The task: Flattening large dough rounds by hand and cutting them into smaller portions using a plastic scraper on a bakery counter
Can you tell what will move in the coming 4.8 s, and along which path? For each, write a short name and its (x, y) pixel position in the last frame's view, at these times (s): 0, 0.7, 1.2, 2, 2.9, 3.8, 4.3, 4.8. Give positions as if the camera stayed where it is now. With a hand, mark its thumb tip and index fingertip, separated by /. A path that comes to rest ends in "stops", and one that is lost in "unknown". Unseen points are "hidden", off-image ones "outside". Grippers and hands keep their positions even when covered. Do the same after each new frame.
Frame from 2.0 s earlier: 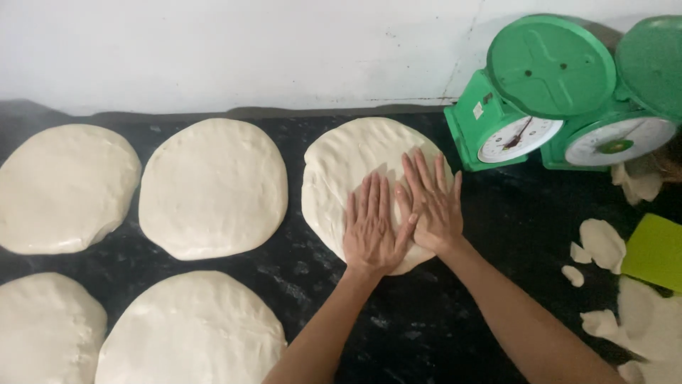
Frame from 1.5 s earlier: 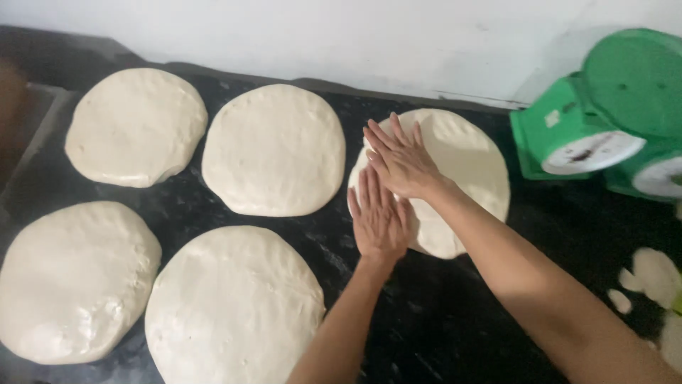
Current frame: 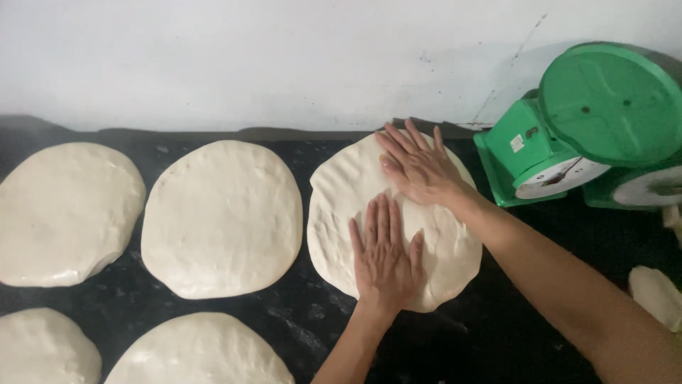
left hand: (421, 235)/(394, 204) (451, 241)/(423, 203) (435, 278)/(413, 235) (385, 289)/(376, 249) (364, 258)/(363, 268) (360, 291)/(336, 281) (402, 272)/(387, 235) (385, 276)/(369, 234)
right hand: (382, 166)/(378, 140) (408, 177)/(409, 142) (419, 202)/(422, 169) (386, 244)/(389, 209) (431, 268)/(434, 274) (431, 327)/(437, 301) (422, 227)/(442, 197) (450, 213)/(455, 182)

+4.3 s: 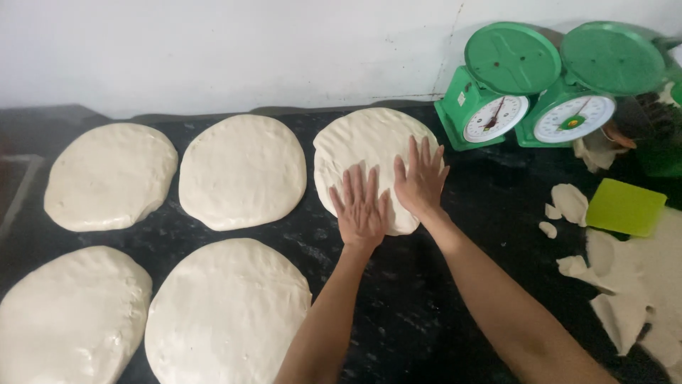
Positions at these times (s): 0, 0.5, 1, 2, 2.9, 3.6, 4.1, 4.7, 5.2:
flattened dough round: (378, 171) (384, 174) (379, 185) (380, 169) (372, 167) (364, 166) stops
lime green plastic scraper: (626, 208) (626, 208) (626, 208) (626, 208) (626, 208) (624, 211) (599, 181) outside outside
clump of dough scraps: (610, 297) (610, 297) (610, 297) (610, 297) (610, 297) (610, 297) (610, 297) (617, 319) (607, 302)
left hand: (385, 192)/(373, 168) (372, 190)/(359, 166) (364, 141)/(352, 122) (353, 159)/(340, 137) (361, 223)/(366, 196) (442, 271)/(434, 241) (634, 330)/(602, 298) outside/(680, 349) (657, 339)/(632, 312)
right hand: (398, 160)/(412, 140) (421, 157)/(424, 136) (382, 133)/(391, 115) (365, 124)/(367, 105) (373, 207)/(378, 178) (634, 229)/(669, 218) (636, 189)/(656, 172) outside outside

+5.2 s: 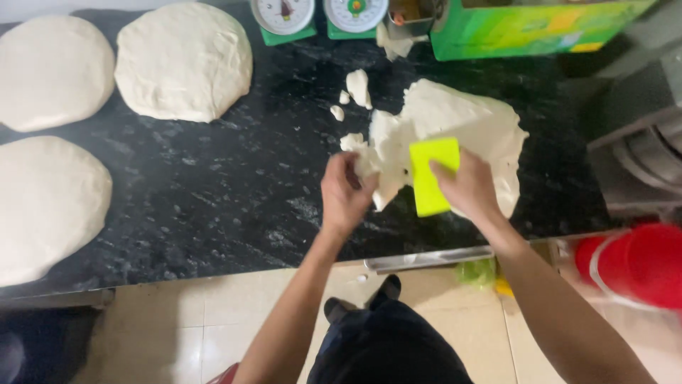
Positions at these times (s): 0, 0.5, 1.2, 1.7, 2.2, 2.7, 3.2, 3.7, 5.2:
lime green plastic scraper: (435, 176) (402, 116) (410, 161) (374, 148) (321, 151) (384, 73) (348, 108) (638, 119) (419, 74)
large dough lump: (464, 144) (464, 144) (464, 144) (464, 144) (464, 144) (464, 144) (464, 144) (464, 144) (456, 157)
clump of dough scraps: (373, 169) (380, 165) (372, 167) (333, 169) (304, 144) (330, 97) (320, 117) (548, 50) (527, 70)
left hand: (378, 184)/(361, 164) (390, 130)/(388, 109) (375, 153)/(367, 133) (337, 163)/(315, 145) (321, 151)/(293, 128) (339, 87)/(316, 72) (322, 93)/(312, 84) (566, 22)/(517, 30) (429, 96)/(410, 98)
right hand: (427, 171)/(437, 172) (406, 113)/(415, 107) (416, 161)/(439, 154) (381, 159)/(396, 164) (330, 167)/(340, 159) (390, 66)/(402, 70) (355, 109)/(365, 113) (635, 115)/(628, 127) (409, 87)/(413, 75)

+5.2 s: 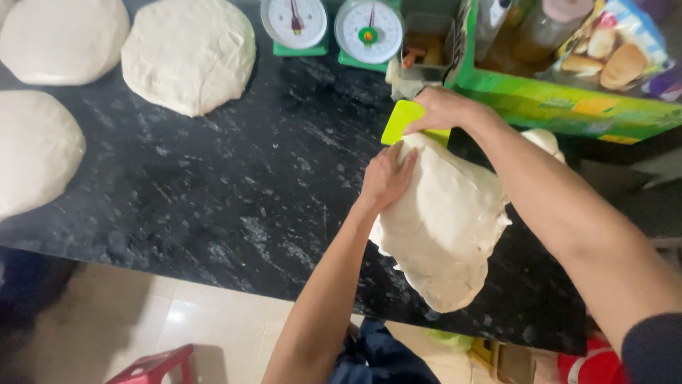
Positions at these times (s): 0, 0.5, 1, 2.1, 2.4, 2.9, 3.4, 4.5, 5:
lime green plastic scraper: (413, 125) (448, 109) (480, 165) (458, 204) (422, 175) (462, 261) (402, 197) (393, 176) (401, 187)
large dough lump: (439, 219) (439, 229) (431, 227) (399, 230) (383, 233) (369, 237) (348, 237) (305, 193) (300, 195)
left hand: (417, 151)/(402, 146) (405, 184)/(376, 153) (448, 172)/(449, 164) (430, 194)/(435, 187) (389, 193)/(382, 192) (403, 210)/(415, 199) (356, 208)/(379, 178) (290, 151)/(289, 133) (307, 147)/(303, 163)
right hand: (407, 132)/(416, 121) (441, 111)/(453, 112) (475, 163)/(495, 170) (458, 202)/(474, 216) (417, 190)/(428, 193) (471, 251)/(486, 266) (394, 210)/(401, 216) (401, 175)/(412, 186) (336, 153)/(344, 147)

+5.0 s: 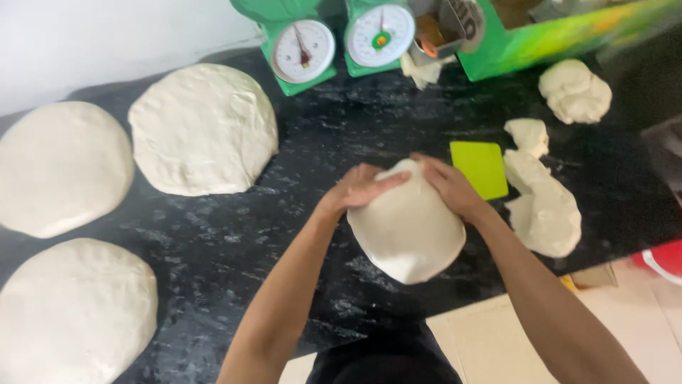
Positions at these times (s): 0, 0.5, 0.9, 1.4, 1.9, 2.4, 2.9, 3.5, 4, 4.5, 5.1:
lime green plastic scraper: (478, 170) (478, 170) (478, 170) (478, 170) (478, 170) (478, 170) (478, 170) (478, 170) (475, 168) (476, 159) (465, 161)
large dough lump: (407, 222) (404, 225) (404, 225) (409, 224) (420, 238) (420, 213) outside (274, 24) (286, 26) stops
green kitchen scale: (293, 43) (287, 14) (292, 60) (308, 92) stops
small dough offcut: (527, 135) (527, 135) (527, 135) (527, 135) (527, 135) (527, 135) (527, 135) (527, 135) (527, 135) (527, 135) (543, 141)
left hand: (413, 177)/(395, 192) (289, 15)/(273, 20) (285, 71)/(262, 58) (399, 180)/(384, 181) (377, 217)/(351, 203) (389, 182)/(384, 179) outside outside/(183, 16) (214, 100)/(208, 103) (466, 135)/(460, 127) (536, 159)/(531, 139)
right hand: (421, 169)/(414, 159) (453, 171)/(442, 159) (447, 216)/(458, 183) (417, 189)/(415, 156) (451, 232)/(466, 185) (447, 200)/(446, 171) outside outside (461, 134)/(488, 117) (435, 181)/(477, 149) (437, 191)/(447, 185)

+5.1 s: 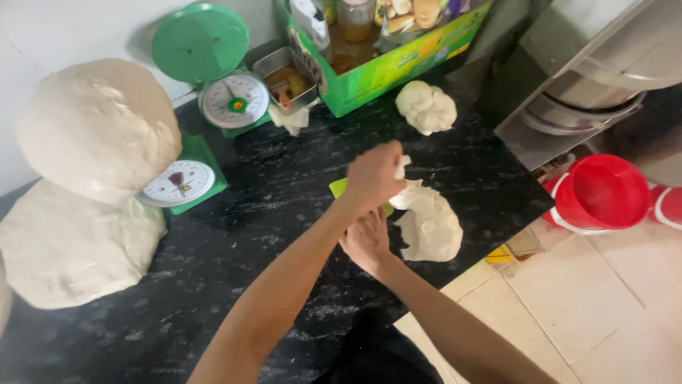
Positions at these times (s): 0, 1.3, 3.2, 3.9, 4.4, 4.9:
lime green plastic scraper: (354, 195) (357, 227) (329, 208) (362, 195) (291, 243) (203, 330)
small dough ball: hidden hidden hidden (333, 204) (214, 300) (162, 351)
left hand: (401, 184)/(391, 168) (321, 223)/(311, 189) (71, 133)/(50, 117) (330, 210)/(322, 189) (229, 309)/(193, 276) (174, 351)/(149, 336)
right hand: (333, 232)/(343, 222) (350, 231)/(366, 218) (321, 204)/(330, 199) (356, 188)/(368, 183) (291, 240)/(303, 232) (187, 334)/(198, 319)

